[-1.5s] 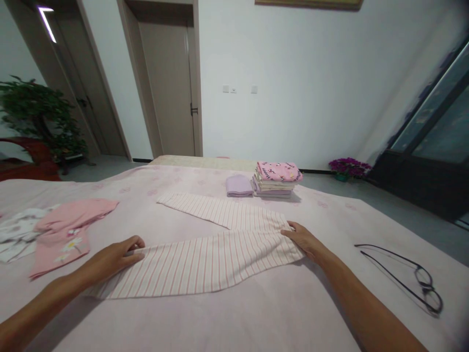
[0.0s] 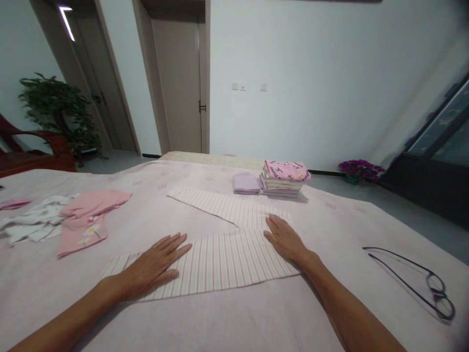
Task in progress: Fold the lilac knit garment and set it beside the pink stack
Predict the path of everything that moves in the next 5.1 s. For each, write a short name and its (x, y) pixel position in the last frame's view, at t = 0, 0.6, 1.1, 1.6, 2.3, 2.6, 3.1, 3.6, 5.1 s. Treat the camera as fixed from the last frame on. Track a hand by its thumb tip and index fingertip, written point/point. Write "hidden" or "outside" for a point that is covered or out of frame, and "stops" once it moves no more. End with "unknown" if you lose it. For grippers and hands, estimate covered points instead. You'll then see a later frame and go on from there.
cream striped pants: (226, 248) (226, 248) (226, 248) (226, 248) (227, 247) (233, 245) stops
left hand: (177, 273)/(190, 247) (169, 230)/(171, 221) (200, 209)/(198, 201) (189, 213)/(188, 204) (143, 252)/(140, 252) (198, 225)/(205, 225) (216, 259)/(222, 244) (214, 249)/(212, 252) (188, 219)/(184, 232)
right hand: (265, 234)/(266, 221) (272, 229)/(272, 219) (272, 230)/(273, 219) (276, 227)/(278, 217) stops

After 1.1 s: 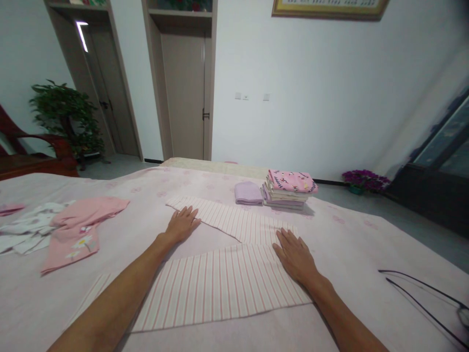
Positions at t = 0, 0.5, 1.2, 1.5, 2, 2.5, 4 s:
cream striped pants: (227, 263) (227, 263) (228, 264) (234, 263) stops
left hand: (200, 221)/(198, 211) (188, 225)/(187, 214) (135, 271)/(131, 271) (197, 242)/(205, 241) (215, 281)/(222, 262) (214, 269)/(212, 273) (186, 234)/(181, 248)

